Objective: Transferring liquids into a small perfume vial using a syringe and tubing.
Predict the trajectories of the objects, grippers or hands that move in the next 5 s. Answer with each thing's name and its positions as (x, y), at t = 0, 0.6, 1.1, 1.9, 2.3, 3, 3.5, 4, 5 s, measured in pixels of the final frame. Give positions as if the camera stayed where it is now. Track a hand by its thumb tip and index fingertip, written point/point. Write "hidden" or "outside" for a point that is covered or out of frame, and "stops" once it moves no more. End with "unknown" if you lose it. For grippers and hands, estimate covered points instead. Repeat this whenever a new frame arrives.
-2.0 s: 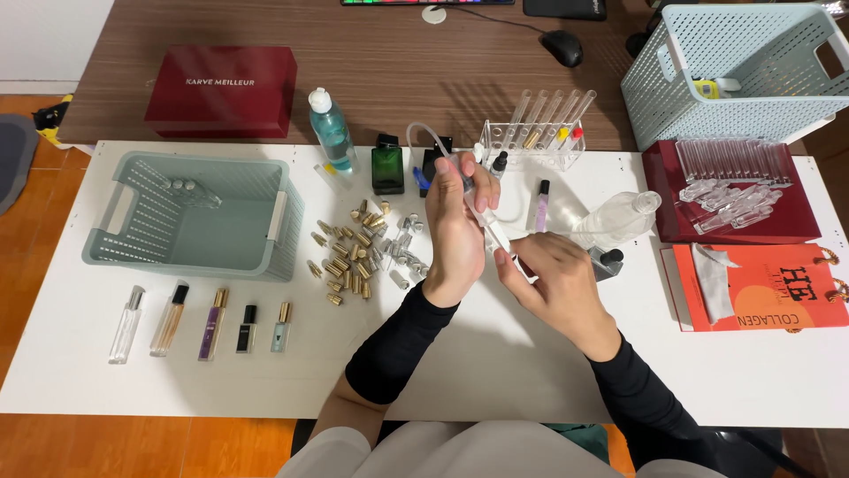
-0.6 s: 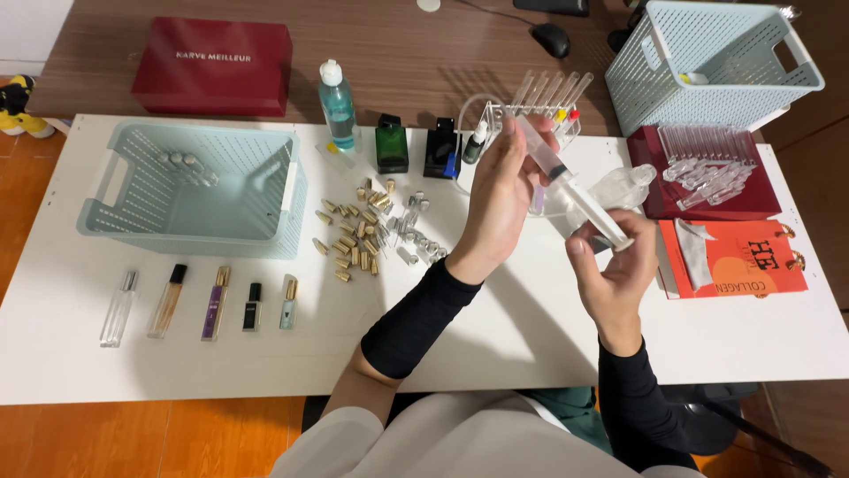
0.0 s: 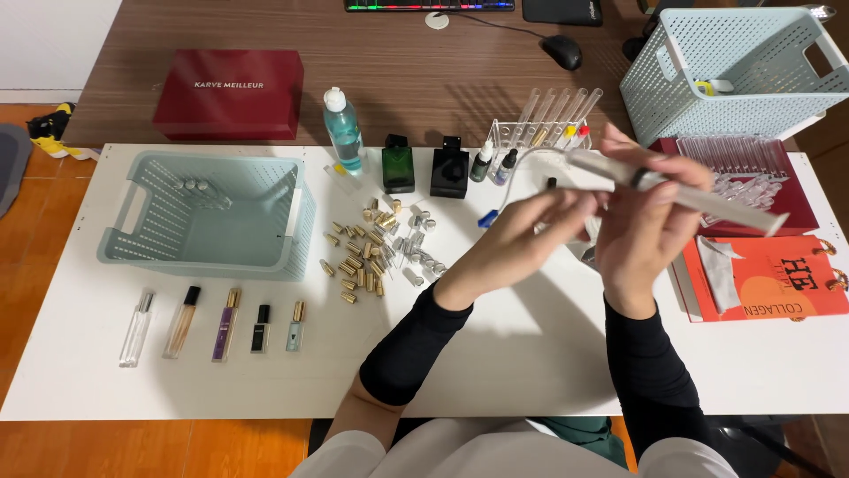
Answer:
clear plastic syringe: (670, 190) (694, 157) (682, 168) (681, 174) (667, 167) (668, 218) (686, 253) (570, 222) (552, 237)
clear tubing with blue clamp: (488, 218) hidden hidden hidden hidden hidden (529, 241) (550, 228) (515, 205)
left hand: (580, 200)/(605, 200) (565, 188)/(572, 170) (567, 197)/(581, 178) (584, 198)/(594, 179) (583, 191)/(584, 178) (552, 211)/(577, 208) (549, 226)/(574, 228) (433, 171)/(444, 178) (515, 182)/(514, 169)
right hand: (663, 188)/(649, 167) (712, 155)/(700, 154) (803, 174)/(697, 194) (775, 150)/(711, 189) (757, 138)/(705, 182) (787, 203)/(700, 232) (834, 248)/(733, 276) (544, 264)/(539, 203) (526, 245)/(523, 229)

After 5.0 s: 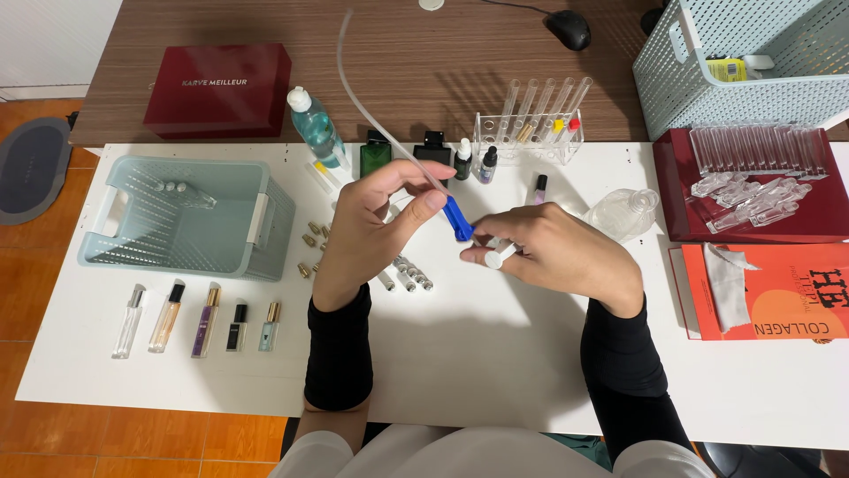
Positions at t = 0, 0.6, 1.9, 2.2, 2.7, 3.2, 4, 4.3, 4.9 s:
clear plastic syringe: (504, 252) (503, 246) (506, 242) (509, 241) (517, 239) (756, 225) (811, 213) (808, 204) (811, 195)
clear tubing with blue clamp: (456, 219) (457, 220) (452, 218) (455, 220) (460, 234) (490, 286) (430, 262) stops
left hand: (445, 198)/(449, 181) (448, 198)/(454, 170) (440, 202)/(445, 195) (446, 214)/(447, 204) (465, 238)/(466, 228) (495, 261)/(506, 257) (436, 238)/(428, 226) (462, 249)/(464, 212) (474, 244)/(472, 221)
right hand: (472, 262)/(475, 242) (467, 250)/(476, 237) (474, 247)/(465, 215) (466, 242)/(469, 225) (470, 243)/(484, 247) (719, 200)/(711, 204) (791, 221)/(768, 225) (757, 294)/(731, 294) (841, 346)/(790, 347)

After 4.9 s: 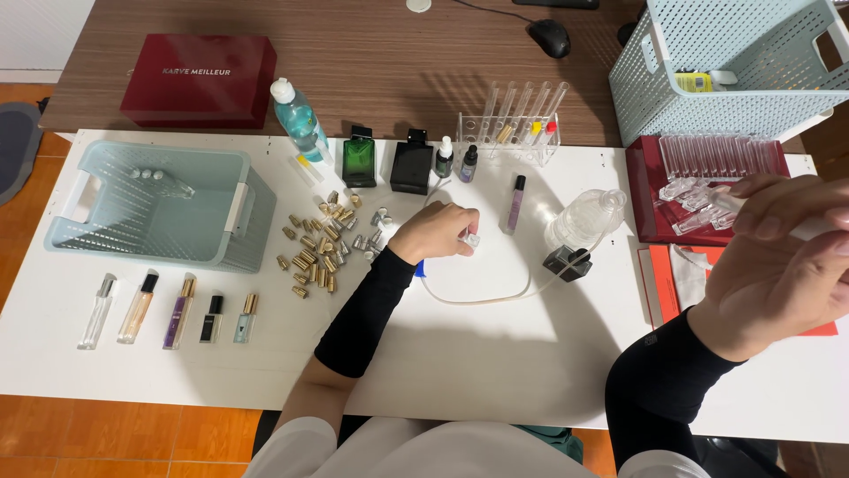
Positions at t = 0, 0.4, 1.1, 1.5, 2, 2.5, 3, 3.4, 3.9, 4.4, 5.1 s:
clear plastic syringe: (783, 219) (789, 218) (763, 179) (745, 173) (729, 174) (726, 171) (727, 159) (710, 158) (685, 166) (671, 173) (683, 168)
clear glass perfume vial: (468, 239) (467, 239) (467, 214) (459, 201) (461, 198) (460, 203) (459, 206) (450, 198) (455, 202) stops
left hand: (467, 255)/(466, 232) (467, 254)/(464, 233) (471, 231)/(472, 208) (462, 221)/(463, 193) (462, 221)/(461, 189) (463, 224)/(461, 197) (462, 225)/(458, 195) (454, 213)/(448, 183) (458, 220)/(451, 192) (461, 226)/(456, 197) (460, 228)/(456, 201)
right hand: (811, 360)/(765, 360) (809, 355)/(759, 359) (840, 259)/(776, 282) outside/(810, 215) (821, 159)/(747, 215) (806, 154)/(740, 213) (777, 137)/(726, 196) (795, 132)/(729, 185) (733, 132)/(709, 181) (719, 137)/(704, 181) (710, 152)/(707, 152)

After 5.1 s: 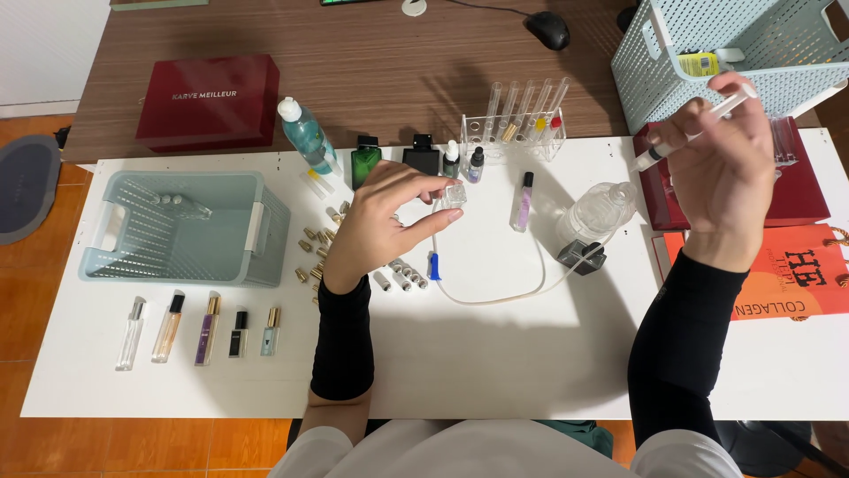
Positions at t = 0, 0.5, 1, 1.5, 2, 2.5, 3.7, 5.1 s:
clear plastic syringe: (690, 131) (687, 146) (663, 177) (622, 177) (608, 179) (573, 150) (709, 162) (580, 161)
clear glass perfume vial: (451, 197) (463, 208) (470, 219) (471, 222) (478, 224) (482, 218) (485, 196) (497, 217)
left hand: (457, 216)/(450, 188) (469, 228)/(464, 198) (473, 237)/(470, 208) (476, 240)/(473, 211) (483, 243)/(480, 214) (488, 234)/(485, 209) (488, 209)/(482, 181) (503, 236)/(499, 210)
right hand: (718, 112)/(715, 112) (679, 142)/(733, 108) (655, 180)/(735, 149) (613, 184)/(682, 149) (598, 172)/(671, 153) (564, 142)/(623, 116) (711, 153)/(767, 150) (579, 152)/(639, 138)

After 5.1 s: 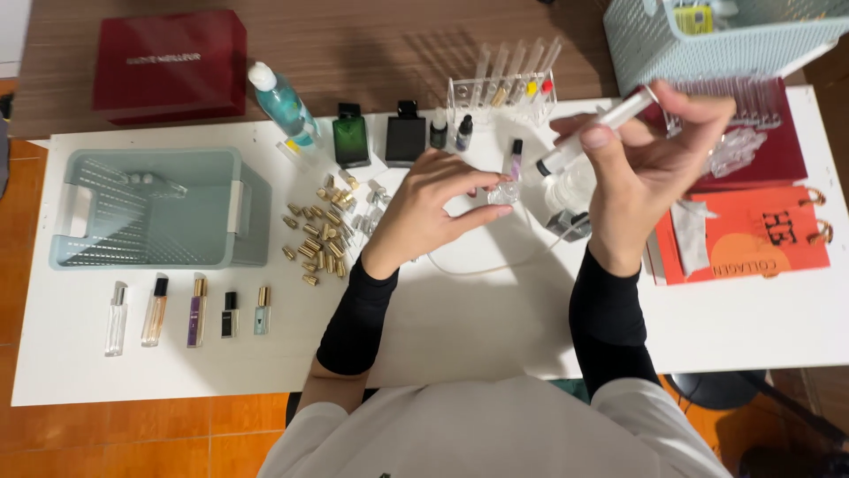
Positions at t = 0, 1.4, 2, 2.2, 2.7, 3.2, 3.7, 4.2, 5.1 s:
clear plastic syringe: (594, 131) (563, 160) (572, 166) (571, 167) (564, 170) (584, 163) (464, 221) (459, 213) (443, 218)
clear glass perfume vial: (500, 193) (499, 197) (498, 198) (498, 198) (495, 197) (466, 171) (418, 152) (417, 149) (375, 136)
left hand: (506, 213)/(503, 186) (505, 215)/(497, 187) (506, 218)/(496, 190) (506, 218)/(496, 190) (503, 216)/(493, 188) (475, 191)/(468, 161) (425, 169)/(409, 139) (424, 165)/(408, 134) (382, 152)/(364, 124)
right hand: (595, 122)/(662, 107) (567, 142)/(612, 140) (555, 154)/(604, 143) (554, 154)/(602, 144) (547, 170)/(591, 145) (592, 158)/(639, 133) (486, 215)/(484, 186) (483, 221)/(481, 195) (437, 223)/(433, 212)

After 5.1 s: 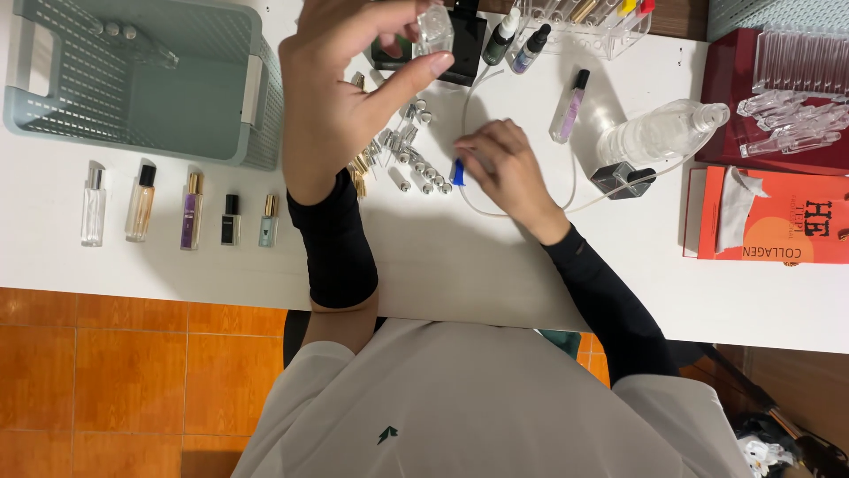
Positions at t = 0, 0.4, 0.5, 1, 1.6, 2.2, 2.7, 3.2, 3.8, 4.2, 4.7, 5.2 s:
clear glass perfume vial: (432, 32) (438, 28) (438, 29) (449, 45) (538, 125) (549, 135) (539, 129) (542, 134) (544, 141) (547, 147) (546, 145) (552, 141)
silver spray pump cap: hidden hidden hidden hidden (609, 95) (600, 92) (569, 112) (574, 126) (581, 134) (581, 137) (577, 136) (586, 126)
left hand: (436, 58)/(422, 10) (447, 53)/outside (445, 55)/outside (458, 74)/(439, 23) (543, 150)/(549, 112) (549, 160)/(556, 119) (546, 154)/(544, 112) (547, 161)/(546, 120) (547, 169)/(543, 126) (552, 176)/(549, 133) (552, 171)/(542, 133) (557, 172)/(557, 126)
right hand: (463, 157)/(461, 143) (401, 117)/(403, 87) (399, 120)/(404, 86) (394, 119)/(388, 88) (612, 114)/(643, 76) (600, 113)/(628, 76) (567, 130)/(589, 91) (578, 139)/(591, 104) (577, 146)/(623, 77) (572, 150)/(613, 100) (563, 146)/(562, 124) (573, 145)/(565, 118)

